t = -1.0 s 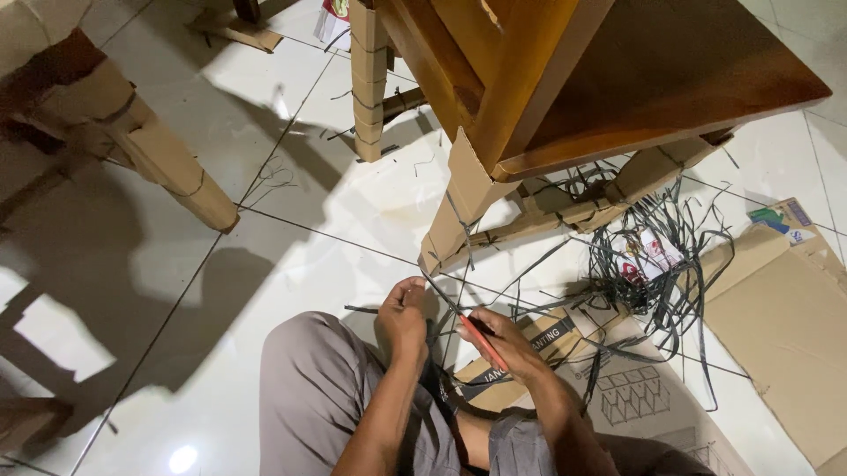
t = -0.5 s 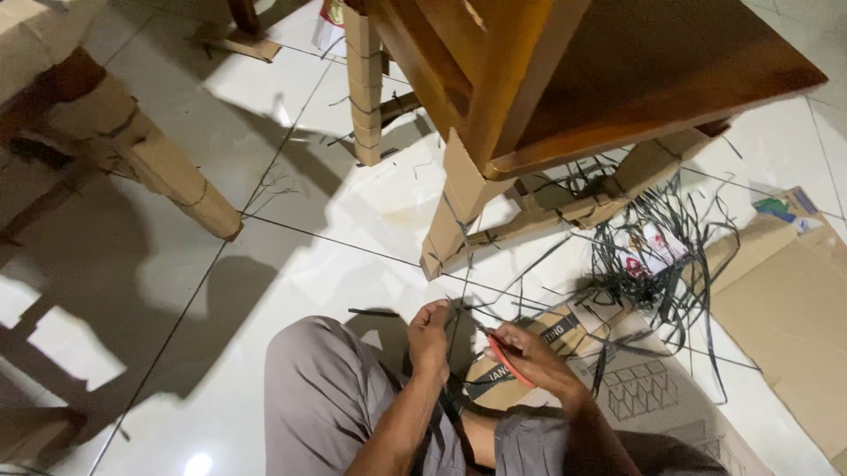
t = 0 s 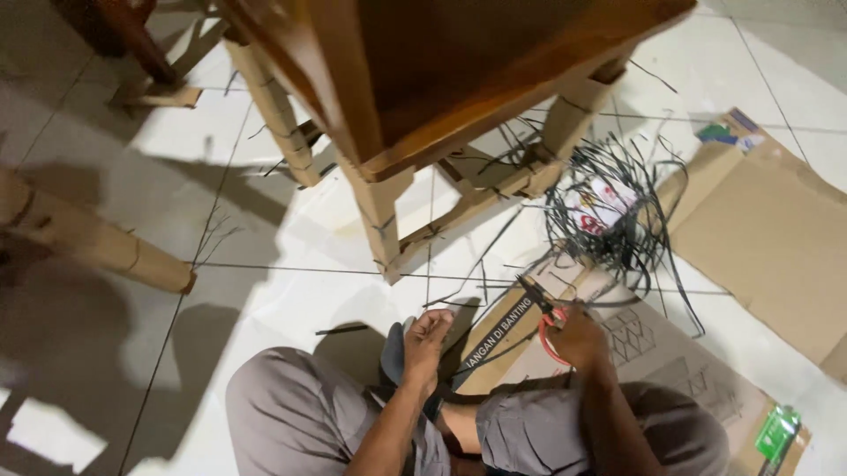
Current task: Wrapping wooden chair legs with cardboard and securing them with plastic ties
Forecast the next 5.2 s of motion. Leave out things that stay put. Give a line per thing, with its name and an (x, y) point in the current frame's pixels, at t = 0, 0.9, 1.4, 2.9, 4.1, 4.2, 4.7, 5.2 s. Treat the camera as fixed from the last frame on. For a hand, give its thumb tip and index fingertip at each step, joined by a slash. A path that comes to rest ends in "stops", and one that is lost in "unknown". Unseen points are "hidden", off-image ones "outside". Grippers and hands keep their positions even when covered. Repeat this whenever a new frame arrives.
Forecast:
wooden chair with cardboard-wrapped legs: (430, 86) (430, 86) (430, 86) (435, 69) (404, 67) (404, 63) (412, 67) (403, 71)
black plastic tie strip: (447, 303) (462, 325) (496, 304) hidden hidden hidden hidden hidden
left hand: (448, 318)/(452, 319) (453, 319)/(454, 311) (402, 283)/(366, 262) (388, 267)/(358, 236) (333, 255)/(298, 247) (352, 252)/(308, 249) (389, 253)/(357, 238) (351, 220)/(324, 211)
right hand: (549, 324)/(569, 315) (468, 334)/(464, 333) (488, 318)/(491, 310) (479, 207)/(487, 222) (552, 247)/(539, 242) (579, 228)/(567, 244) (560, 210)/(553, 209) (525, 225)/(519, 214)

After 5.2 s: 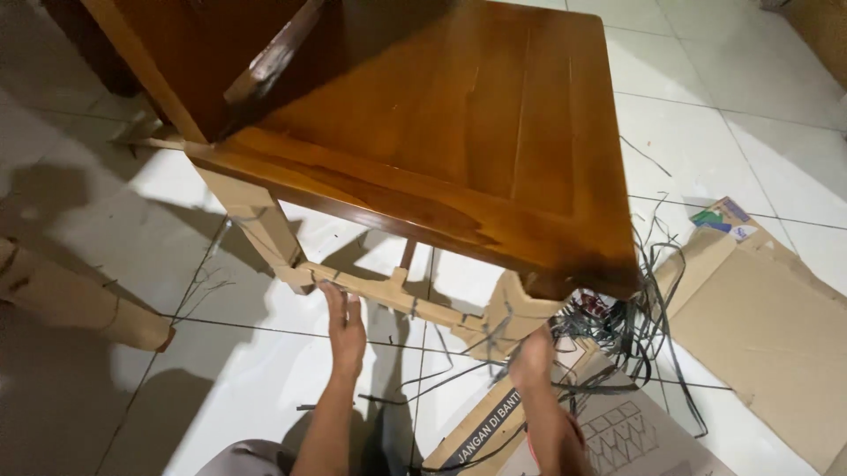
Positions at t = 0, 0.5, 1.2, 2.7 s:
wooden chair with cardboard-wrapped legs: (417, 152) (402, 171) (411, 172) (354, 161)
left hand: (352, 295)/(324, 281) (325, 280)/(298, 264) (430, 401)/(404, 359) (388, 339)/(352, 331)
right hand: (532, 316)/(525, 301) (486, 354)/(470, 344) (461, 377)/(447, 367) (510, 228)/(528, 225)

